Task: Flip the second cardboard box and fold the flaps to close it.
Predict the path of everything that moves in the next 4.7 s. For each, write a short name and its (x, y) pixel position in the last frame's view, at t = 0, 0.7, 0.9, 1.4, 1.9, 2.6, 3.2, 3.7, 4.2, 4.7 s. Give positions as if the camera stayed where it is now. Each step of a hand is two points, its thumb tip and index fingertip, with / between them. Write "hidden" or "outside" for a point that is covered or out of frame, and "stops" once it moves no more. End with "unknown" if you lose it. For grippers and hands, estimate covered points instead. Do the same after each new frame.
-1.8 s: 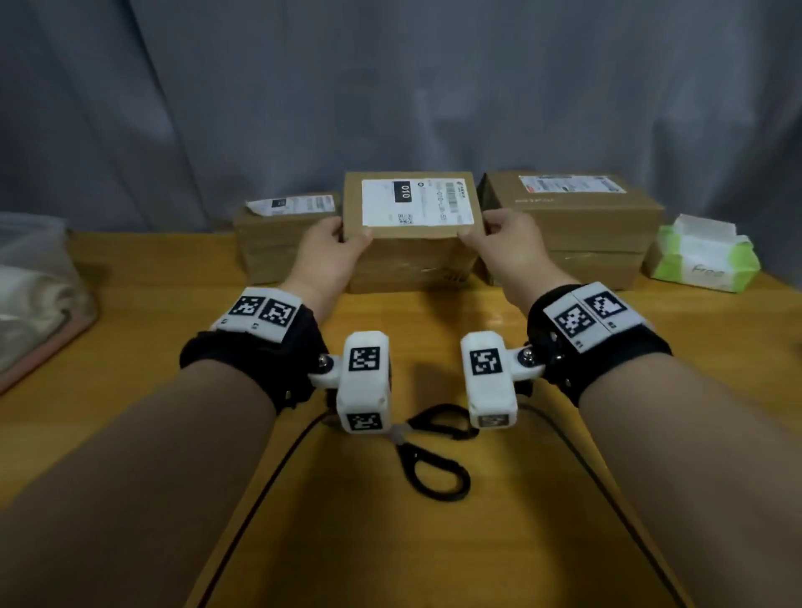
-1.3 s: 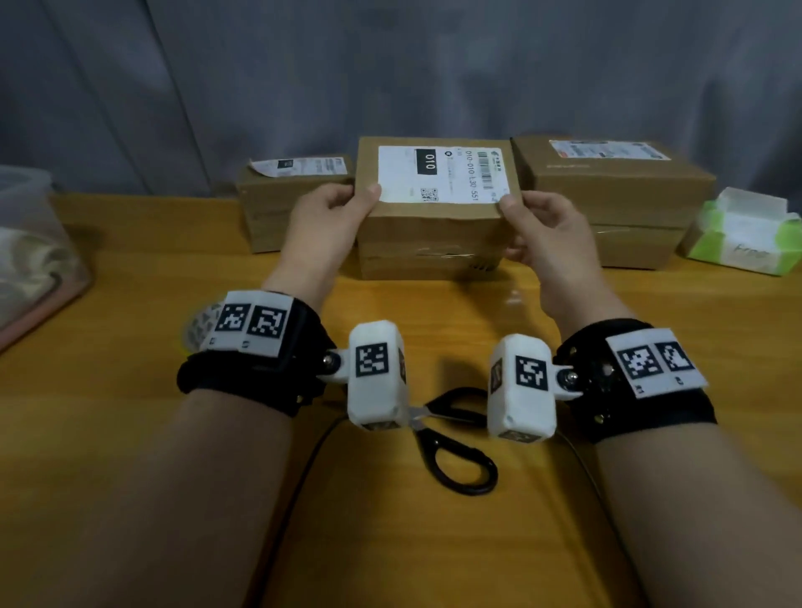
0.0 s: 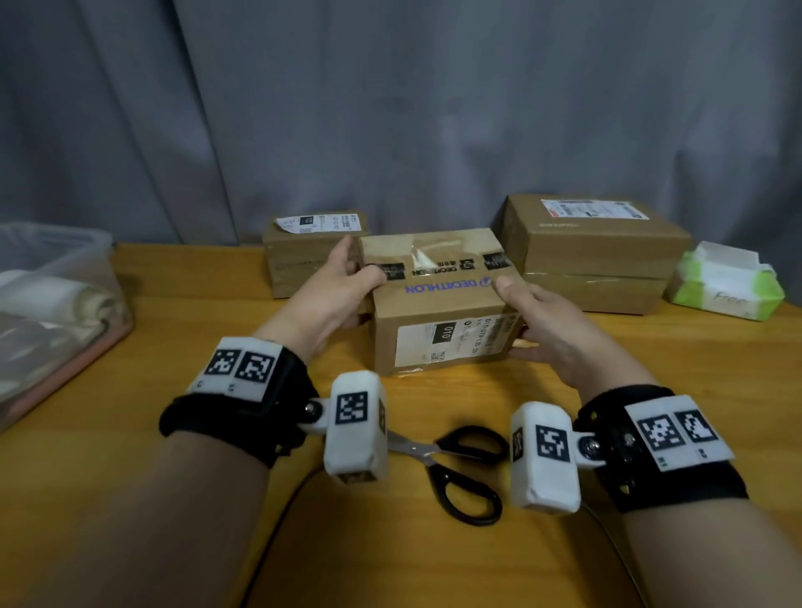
Decathlon cardboard box: (441, 301) (462, 355) (462, 316) (447, 353) (459, 348) (446, 305) (435, 303) (440, 309) (414, 320) (410, 341)
left hand: (379, 269)/(356, 229) (386, 282)/(372, 253) (391, 327)/(352, 226) (361, 291)/(349, 279) (388, 327)/(367, 265) (374, 286)/(373, 247) (378, 250)/(375, 263) (395, 247)/(384, 267) (383, 258)/(369, 267) (379, 267)/(364, 252)
right hand: (498, 277)/(494, 287) (514, 281)/(515, 294) (519, 325)/(524, 274) (505, 290)/(515, 286) (534, 322)/(521, 277) (525, 278)/(517, 242) (513, 260)/(485, 245) (473, 252)/(478, 256) (391, 265)/(384, 265) (382, 272)/(379, 281)

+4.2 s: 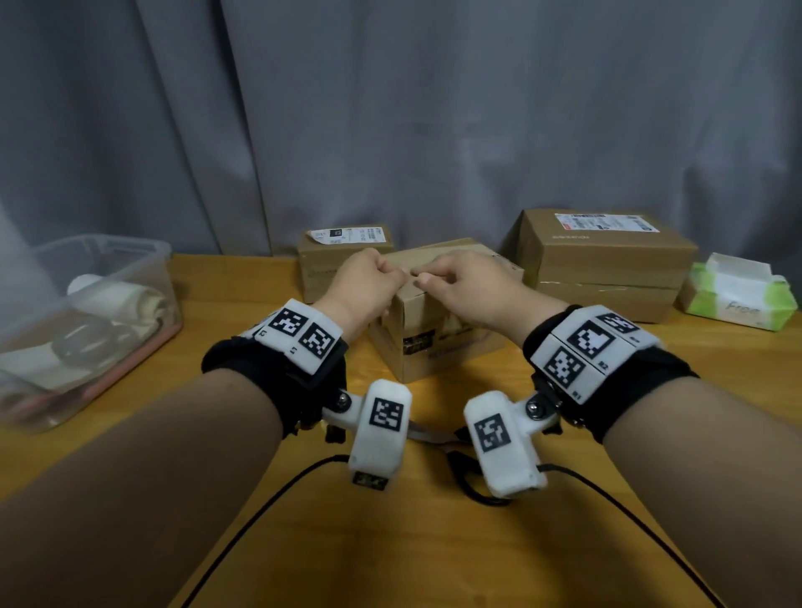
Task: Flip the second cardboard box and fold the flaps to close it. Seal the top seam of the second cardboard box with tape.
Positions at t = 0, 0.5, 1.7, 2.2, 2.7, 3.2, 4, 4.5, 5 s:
Decathlon cardboard box: (439, 313) (436, 327) (443, 433) (443, 433) (443, 433) (448, 366) (460, 355) (466, 347) (484, 337)
yellowish roll of packing tape: (328, 398) (328, 398) (348, 314) (381, 331) (394, 363) (386, 370) (391, 379) (378, 381) (383, 347)
left hand: (408, 265)/(395, 274) (404, 273)/(390, 261) (356, 260)/(343, 295) (412, 242)/(375, 293) (422, 282)/(404, 321) (407, 296)/(409, 286) (417, 302)/(441, 290) (418, 311)/(436, 290) (422, 292)/(400, 306)
right hand: (414, 271)/(407, 272) (408, 277)/(404, 285) (399, 234)/(394, 269) (430, 245)/(444, 266) (463, 252)/(484, 278) (459, 261)/(470, 274) (460, 268)/(473, 278) (449, 290)/(444, 268) (427, 271)/(436, 245)

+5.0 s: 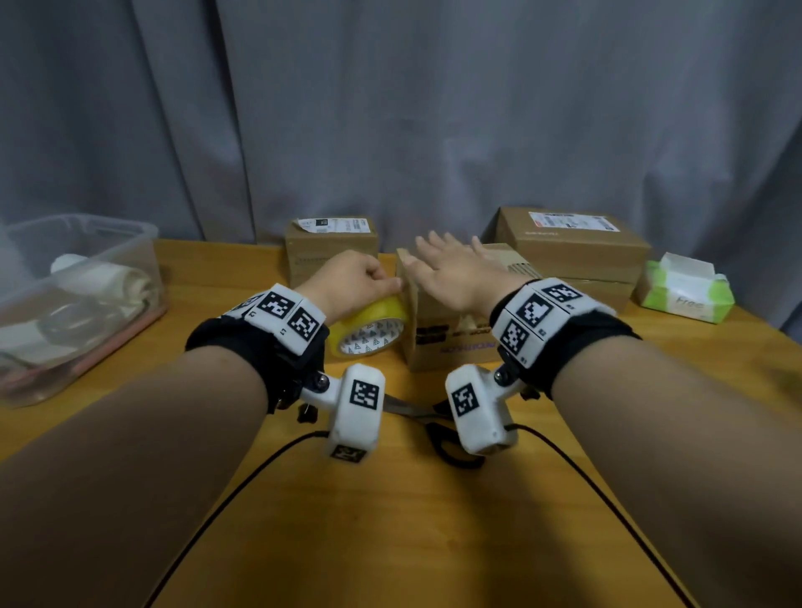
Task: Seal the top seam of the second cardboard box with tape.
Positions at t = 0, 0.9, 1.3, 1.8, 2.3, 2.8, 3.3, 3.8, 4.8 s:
Decathlon cardboard box: (461, 313) (465, 304) (462, 305) (462, 304) (464, 305) (467, 298) (466, 318) stops
black-handled scissors: (429, 419) (429, 419) (429, 419) (429, 419) (429, 419) (429, 419) (429, 419) (512, 392) (436, 371)
yellowish roll of packing tape: (368, 328) (353, 346) (349, 347) (331, 355) (351, 352) (360, 354) (370, 351) (368, 368) (369, 362)
left hand: (405, 278)/(385, 291) (386, 290)/(351, 314) (375, 296)/(367, 304) (367, 299)/(353, 317) (386, 298)/(371, 314) (391, 297)/(380, 313) (404, 302)/(395, 313) (399, 320)/(388, 338) (396, 326)/(392, 326)
right hand: (411, 259)/(419, 236) (406, 277)/(420, 246) (400, 279)/(420, 247) (404, 278)/(422, 237) (404, 294)/(416, 247) (414, 288)/(416, 247) (446, 350)/(447, 349) (530, 408)/(503, 389) (416, 361)/(419, 392)

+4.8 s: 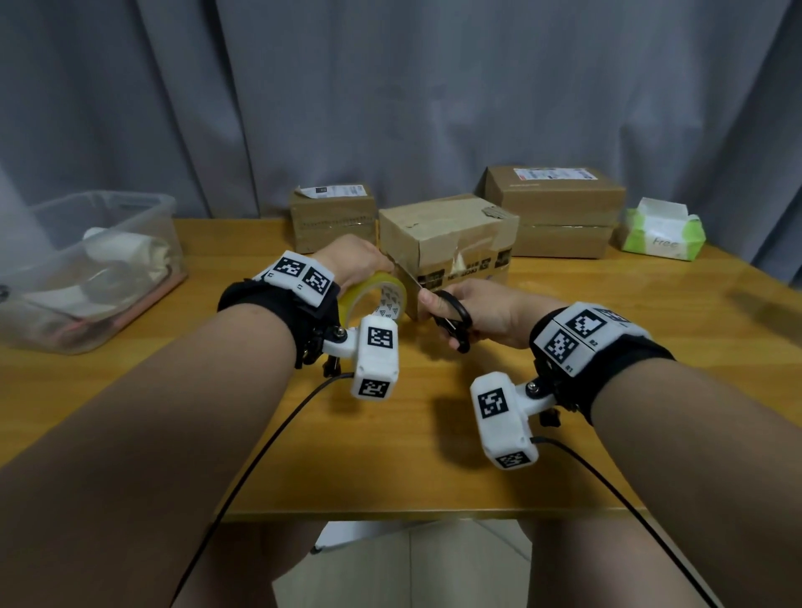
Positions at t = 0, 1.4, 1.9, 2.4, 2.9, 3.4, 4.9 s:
Decathlon cardboard box: (449, 249) (441, 248) (443, 248) (433, 250) (463, 257) (472, 253) (462, 246)
black-handled scissors: (432, 301) (428, 338) stops
yellowish roll of packing tape: (373, 301) (336, 296) (337, 295) (334, 296) (356, 285) (398, 270) (390, 243)
left hand: (395, 266)/(392, 269) (345, 240)/(344, 249) (341, 239)/(346, 248) (342, 239)/(345, 249) (366, 222)/(365, 235) (403, 210)/(408, 224) (414, 192)/(413, 201)
right hand: (414, 288)/(418, 321) (402, 251)/(408, 212) (403, 242)/(409, 219) (425, 216)/(434, 203) (455, 208)/(497, 222) (454, 223)/(455, 218) (447, 185)/(461, 190)

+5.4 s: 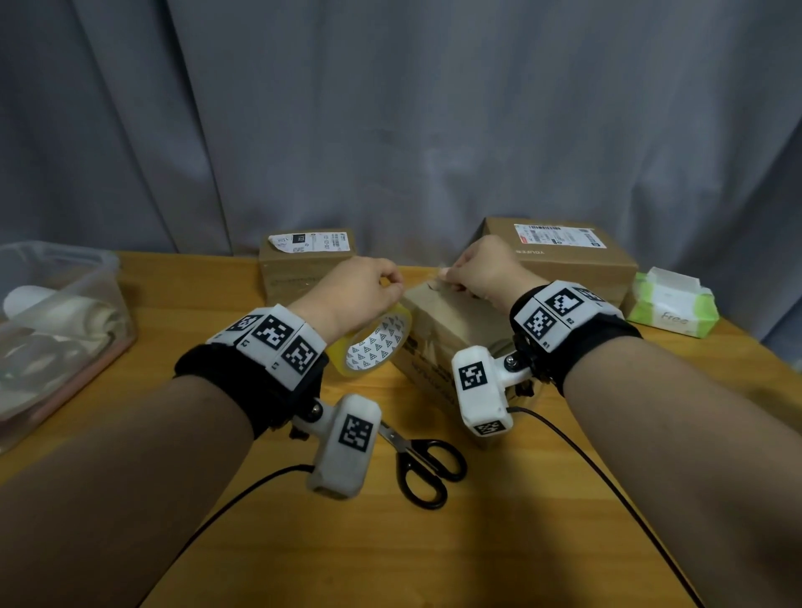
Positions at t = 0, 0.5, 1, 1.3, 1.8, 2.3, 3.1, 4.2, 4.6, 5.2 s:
Decathlon cardboard box: (451, 341) (450, 341) (467, 357) (470, 361) (459, 356) (454, 357) (446, 355) (470, 341) (471, 332) (480, 392)
yellowish roll of packing tape: (371, 338) (375, 340) (373, 345) (374, 344) (376, 338) (360, 359) (346, 376) (363, 366) (367, 357) (372, 357)
left hand: (405, 284)/(404, 289) (408, 285)/(413, 290) (406, 289)/(417, 289) (409, 289)/(420, 289) (416, 315)/(396, 279) (397, 335)/(392, 308) (382, 355)/(379, 334) (394, 312)/(380, 316) (390, 310)/(371, 328) (395, 306)/(384, 324)
right hand: (437, 268)/(452, 277) (440, 271)/(455, 277) (413, 305)/(406, 279) (424, 299)/(420, 279) (419, 283)/(419, 267) (416, 287)/(419, 267) (406, 302)/(425, 262) (422, 303)/(448, 264) (426, 302)/(449, 259) (409, 311)/(414, 316)

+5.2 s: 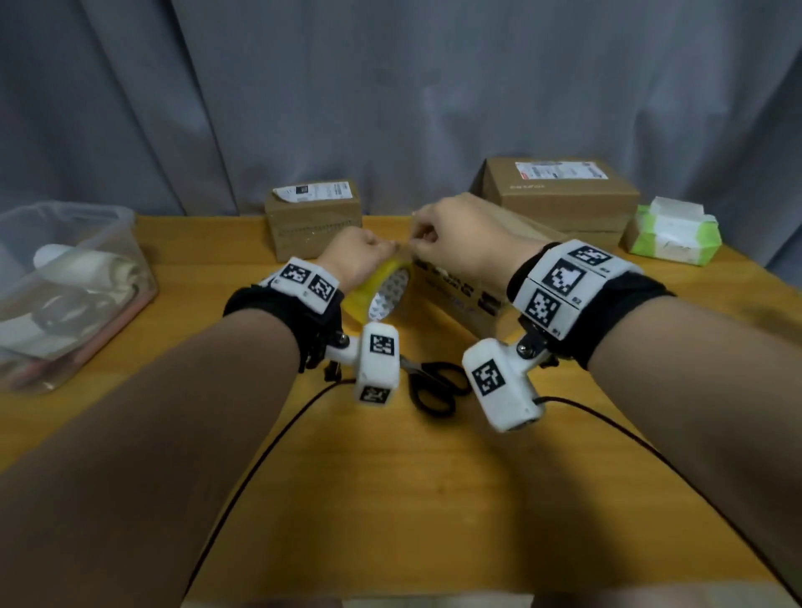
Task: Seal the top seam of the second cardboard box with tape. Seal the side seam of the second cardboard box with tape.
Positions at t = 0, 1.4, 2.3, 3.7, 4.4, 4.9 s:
Decathlon cardboard box: (482, 272) (482, 272) (482, 272) (482, 272) (482, 272) (447, 262)
black-handled scissors: (420, 375) (467, 293) (474, 301) (442, 291) (431, 354) (419, 351)
yellowish roll of packing tape: (380, 291) (385, 311) (377, 313) (376, 315) (332, 339) (335, 322)
left hand: (399, 240)/(390, 260) (405, 266)/(401, 276) (391, 274)/(389, 278) (390, 271)/(387, 280) (341, 277)/(341, 284) (347, 264)/(349, 269)
right hand: (413, 240)/(418, 246) (468, 308)/(476, 314) (482, 324)/(474, 317) (435, 303)/(444, 306) (445, 355)/(431, 341) (387, 269)/(400, 203)

